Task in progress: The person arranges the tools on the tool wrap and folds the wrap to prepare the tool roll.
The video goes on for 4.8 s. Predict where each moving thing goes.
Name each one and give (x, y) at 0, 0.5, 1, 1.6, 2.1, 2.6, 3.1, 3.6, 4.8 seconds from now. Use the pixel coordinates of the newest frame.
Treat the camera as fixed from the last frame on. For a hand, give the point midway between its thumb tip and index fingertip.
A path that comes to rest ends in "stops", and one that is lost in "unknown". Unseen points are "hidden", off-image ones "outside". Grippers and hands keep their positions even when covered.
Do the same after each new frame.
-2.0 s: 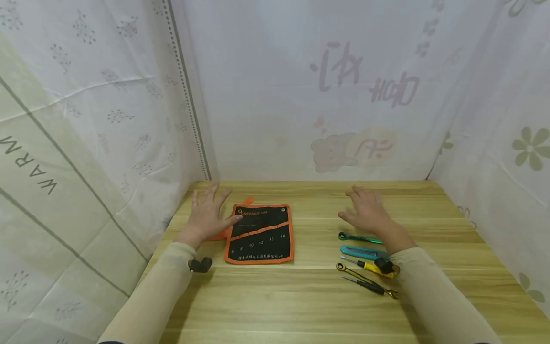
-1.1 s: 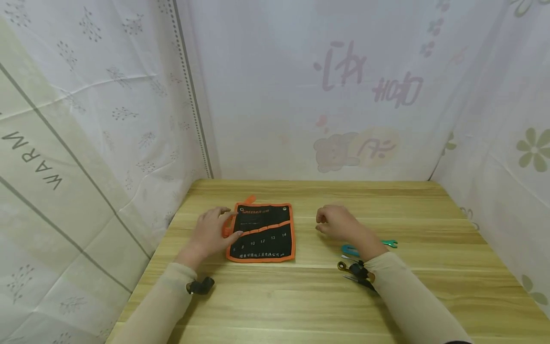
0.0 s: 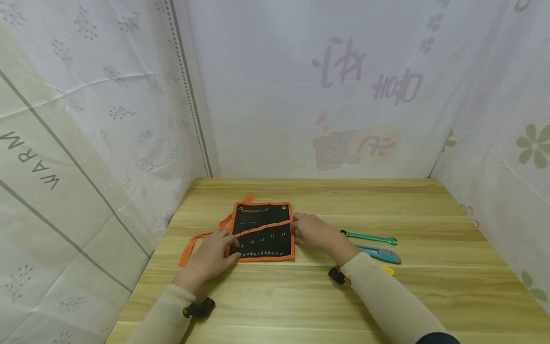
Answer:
black and orange tool wrap: (262, 232) (268, 237) (273, 243) (272, 244) (273, 245) (276, 248) (279, 247) stops
left hand: (232, 254) (233, 252) (236, 247) (237, 247) (241, 269) (243, 267) (242, 257) (241, 256) (264, 265)
right hand: (285, 239) (290, 253) (291, 272) (293, 254) (304, 247) (308, 260) (307, 276) (304, 285) (325, 254)

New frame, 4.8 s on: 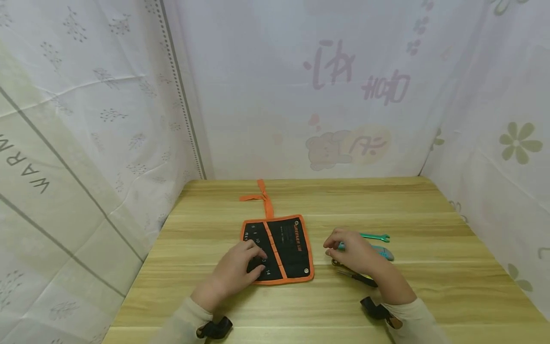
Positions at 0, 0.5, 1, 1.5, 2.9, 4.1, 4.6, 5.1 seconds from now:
green wrench: (367, 236) (367, 236) (367, 236) (367, 236) (360, 235) (361, 234) (359, 235) (355, 231)
left hand: (259, 265) (272, 274) (275, 275) (277, 279) stops
right hand: (319, 252) (336, 236) (357, 225) (371, 226) (372, 240) (369, 237) (364, 237) (360, 234)

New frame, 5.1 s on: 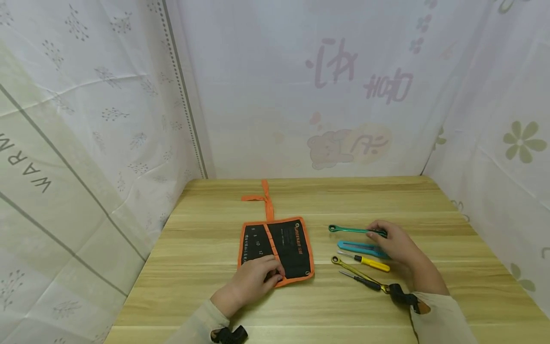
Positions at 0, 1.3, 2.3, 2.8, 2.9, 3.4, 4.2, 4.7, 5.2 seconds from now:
green wrench: (358, 230) (326, 249) (313, 265) (309, 270) (308, 270) (307, 274) (306, 274) (303, 275) (300, 274)
right hand: (362, 234) (330, 252) (316, 264) (310, 269) (310, 270) (308, 278) (318, 279) (317, 277) (315, 274)

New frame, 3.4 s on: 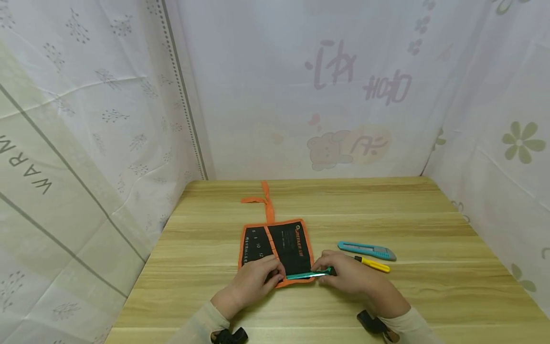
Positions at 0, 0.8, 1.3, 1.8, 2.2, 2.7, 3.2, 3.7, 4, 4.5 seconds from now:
green wrench: (307, 275) (305, 275) (303, 276) (300, 275) (297, 275) (294, 274) (293, 274) stops
right hand: (308, 279) (318, 280) (317, 278) (315, 275) (311, 274) (305, 273) (304, 273) (296, 276) stops

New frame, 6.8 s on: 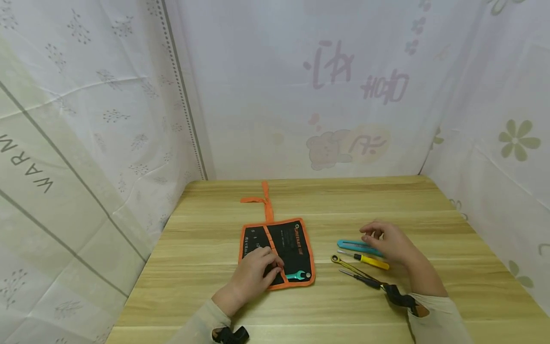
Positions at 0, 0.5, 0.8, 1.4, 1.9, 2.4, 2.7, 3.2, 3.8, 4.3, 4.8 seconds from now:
blue utility knife: (364, 248) (364, 248) (364, 248) (367, 248) (369, 250) (368, 250) (368, 250) (368, 249) (365, 246) (357, 244) (343, 239)
right hand: (356, 237) (371, 236) (375, 240) (375, 249) (374, 250) (373, 254) (373, 254) (372, 253) (370, 249) (363, 246) (352, 243)

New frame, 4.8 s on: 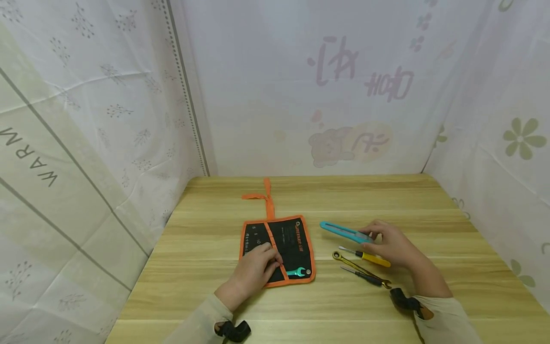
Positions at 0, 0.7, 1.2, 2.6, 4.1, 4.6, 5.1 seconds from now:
blue utility knife: (348, 233) (330, 242) (320, 249) (308, 256) (301, 257) (298, 258) (295, 259)
right hand: (354, 241) (336, 248) (326, 254) (313, 259) (305, 260) (301, 262) (297, 263)

